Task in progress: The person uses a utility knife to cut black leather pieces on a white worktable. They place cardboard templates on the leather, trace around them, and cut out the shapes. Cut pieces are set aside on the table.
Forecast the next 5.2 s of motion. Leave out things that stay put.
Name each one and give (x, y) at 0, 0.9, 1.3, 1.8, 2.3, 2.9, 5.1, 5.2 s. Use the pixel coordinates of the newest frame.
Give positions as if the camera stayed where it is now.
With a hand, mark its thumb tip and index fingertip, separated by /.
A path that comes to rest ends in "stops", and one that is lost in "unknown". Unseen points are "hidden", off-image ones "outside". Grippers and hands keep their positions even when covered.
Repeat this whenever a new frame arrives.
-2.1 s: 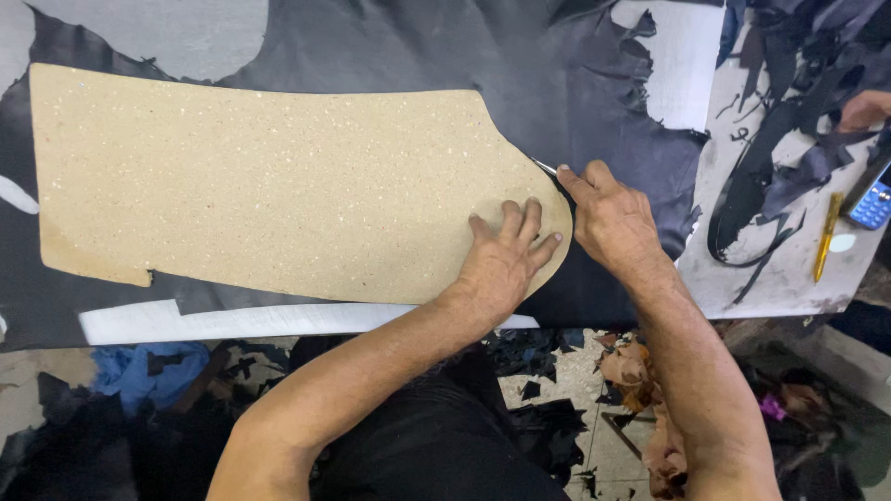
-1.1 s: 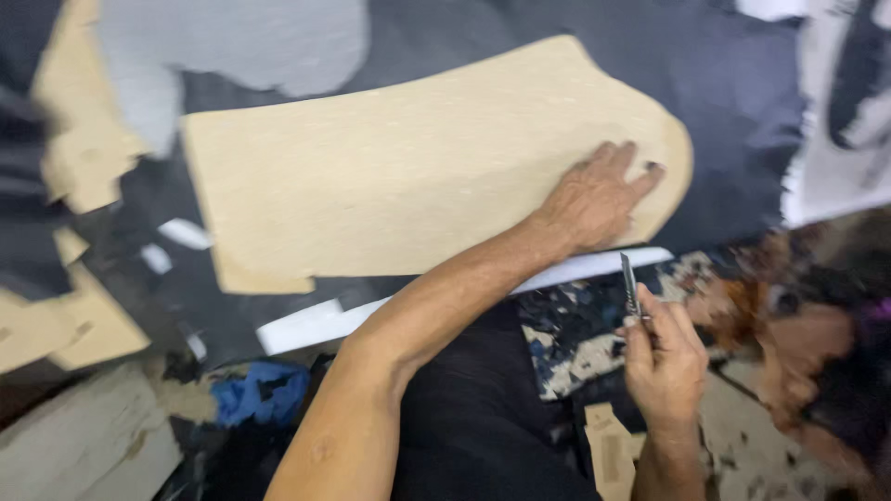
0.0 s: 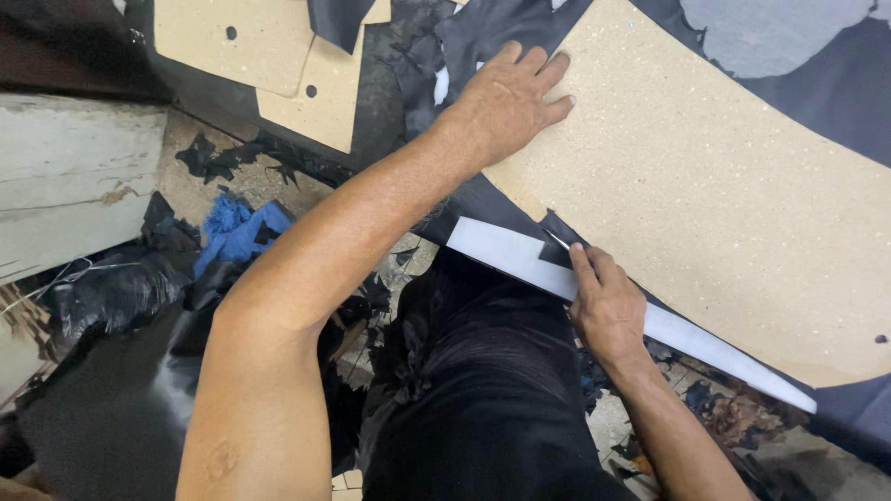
silver utility knife: (562, 244) (535, 249) (549, 221) (539, 209) (600, 270) (764, 397) hidden outside
large cardboard sleeve template: (703, 195) (703, 195) (703, 195) (703, 195) (703, 195) (703, 195) outside outside
left hand: (517, 111)/(562, 99) (535, 168)/(587, 108) (528, 156)/(589, 102) (519, 179)/(591, 105) (523, 181)/(593, 99) (481, 176)/(534, 91) unknown
right hand: (587, 277)/(575, 239) (519, 273)/(530, 249) (576, 261)/(565, 229) (572, 258)/(564, 220) (630, 320)/(630, 273) (829, 450)/(823, 406) outside outside

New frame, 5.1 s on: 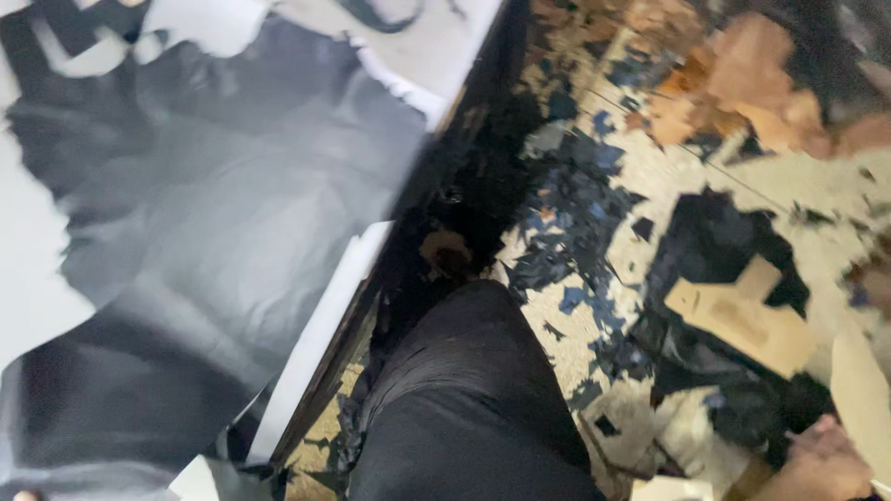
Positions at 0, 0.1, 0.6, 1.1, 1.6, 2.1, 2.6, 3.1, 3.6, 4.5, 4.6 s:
silver utility knife: hidden (716, 362) (247, 239) (250, 237) (218, 277) outside outside (29, 233) stops
large cardboard sleeve template: (863, 404) (779, 327) (553, 329) stops
black leather sleeve panel: hidden (119, 433) (153, 453) (146, 500) (154, 485) (144, 451) outside outside (143, 496) outside outside
right hand: (849, 388)/(850, 380) (748, 313)/(746, 308) (248, 274)/(257, 251) (246, 288)/(258, 263) (180, 317)/(167, 309) outside outside (158, 420)/(110, 397) (128, 400)/(67, 358) (208, 294)/(208, 277) (189, 285)/(186, 268)

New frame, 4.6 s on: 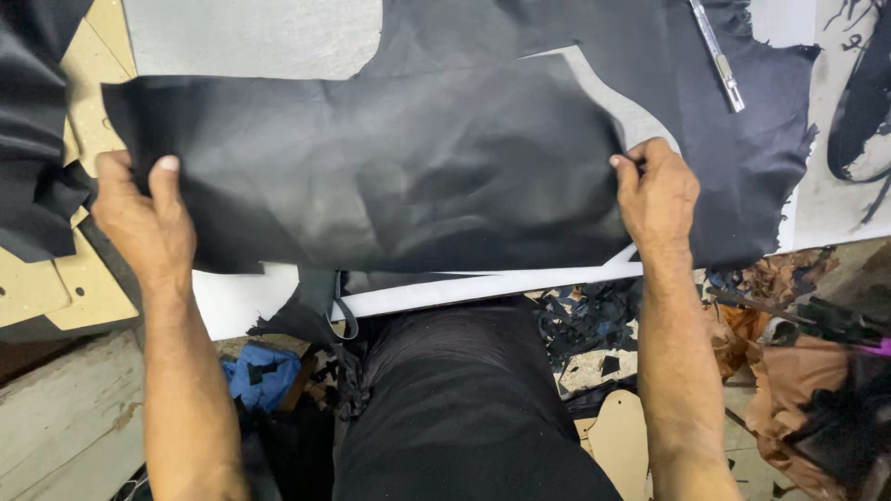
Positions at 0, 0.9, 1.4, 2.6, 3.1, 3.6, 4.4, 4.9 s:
black leather sleeve panel: (376, 170) (419, 171) (421, 168) (435, 169) (404, 175) stops
black leather sleeve panel with matte back: (35, 125) (35, 125) (35, 125) (35, 125) (35, 125) (35, 125) (308, 366) (468, 196)
left hand: (183, 175)/(155, 172) (543, 173)/(535, 105) (548, 153)/(545, 107) (533, 85)/(510, 45) (589, 295)/(615, 223) (126, 112)/(62, 68) (99, 469)/(81, 422) (301, 162)/(306, 106)
right hand: (612, 161)/(633, 156) (627, 166)/(645, 151) (627, 162)/(644, 147) (656, 160)/(675, 143) (684, 125)/(683, 119) (661, 166)/(668, 161) (389, 333)/(347, 318) (568, 158)/(594, 105)

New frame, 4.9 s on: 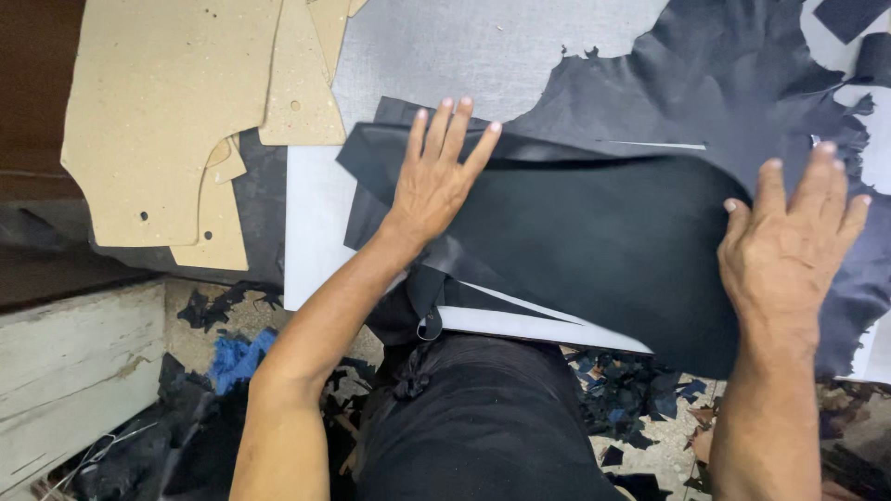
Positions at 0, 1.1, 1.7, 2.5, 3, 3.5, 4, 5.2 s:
black leather sleeve panel: (397, 118) (397, 118) (532, 256) (643, 221) (596, 175) (721, 60) outside hidden
black leather sleeve panel with matte back: (585, 237) (543, 214) (510, 240) (650, 217) (604, 174) (714, 65) outside hidden
ragged black leather offcut with holes: (411, 306) (411, 306) (411, 306) (411, 306) (411, 306) hidden hidden (336, 165)
left hand: (460, 169)/(490, 127) (373, 150)/(356, 113) (374, 182)/(357, 173) (542, 192)/(532, 165) (525, 155)/(519, 148) (727, 54)/(755, 4) outside (377, 209)/(373, 199)
right hand: (697, 225)/(733, 188) (580, 301)/(587, 270) (709, 286)/(735, 275) (747, 215)/(781, 172) (629, 204)/(667, 175) (743, 152)/(748, 161) (714, 160)/(720, 167) (438, 338)/(433, 320)

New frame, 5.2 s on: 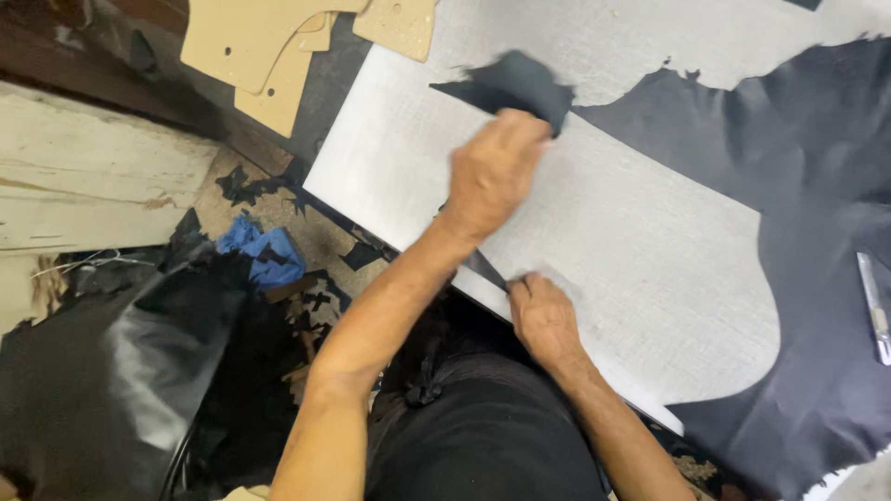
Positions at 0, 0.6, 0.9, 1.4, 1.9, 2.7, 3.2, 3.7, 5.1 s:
ragged black leather offcut with holes: (508, 90) (602, 235) (591, 245) (615, 316) (621, 252) (622, 230) (612, 248) stops
long cardboard strip template with writing: hidden hidden hidden hidden hidden hidden (309, 71) (335, 154) (584, 240)
short cardboard strip template: hidden hidden hidden hidden hidden hidden hidden (340, 209) (352, 143)
left hand: (543, 144)/(541, 134) (473, 244)/(463, 225) (467, 266)/(457, 262) (492, 242)/(491, 218) (508, 195)/(515, 179) (484, 182)/(499, 177) (332, 90)/(298, 85) (346, 249)/(311, 223) (514, 193)/(523, 175)
right hand: (509, 300)/(509, 282) (649, 313)/(655, 298) (645, 226)/(666, 220) (731, 347)/(749, 350) (680, 260)/(733, 242) (567, 260)/(623, 226) (490, 245)/(522, 210) (499, 244)/(523, 215) (664, 301)/(674, 287)

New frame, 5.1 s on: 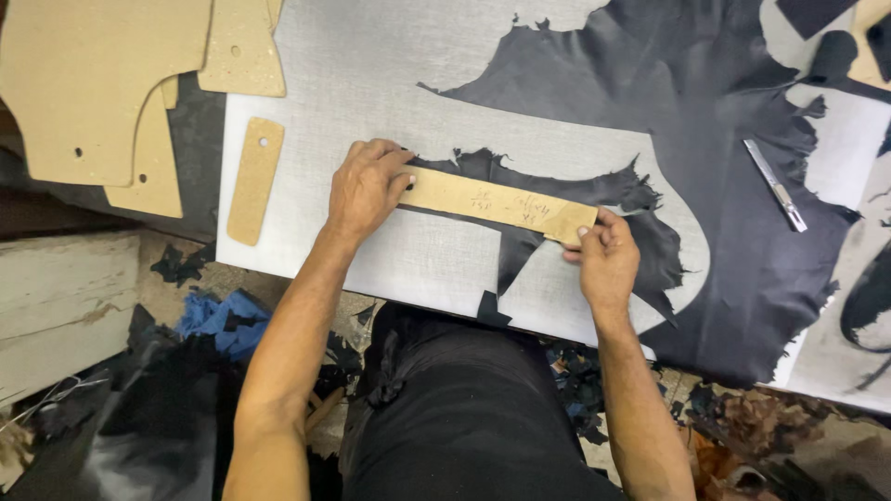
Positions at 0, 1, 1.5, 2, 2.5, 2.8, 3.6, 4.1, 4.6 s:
silver utility knife: (775, 184) (775, 184) (775, 184) (728, 129) (332, 169) (389, 171) (549, 207) (506, 298) (367, 219)
long cardboard strip template with writing: (487, 202) (468, 184) (459, 187) (435, 191) stops
left hand: (405, 179)/(406, 158) (375, 199)/(376, 181) (358, 202)/(360, 185) (456, 263)/(441, 215) (446, 261)/(422, 205) (446, 256)/(435, 205) (520, 258)/(537, 209) (456, 207)/(473, 209) (433, 195)/(443, 201)
right hand: (588, 231)/(596, 213) (566, 223)/(568, 211) (556, 230)/(559, 214) (733, 172)/(731, 150) (379, 181)/(360, 163) (435, 206)/(415, 171) (553, 243)/(561, 217) (510, 322)/(520, 295) (378, 231)/(383, 215)

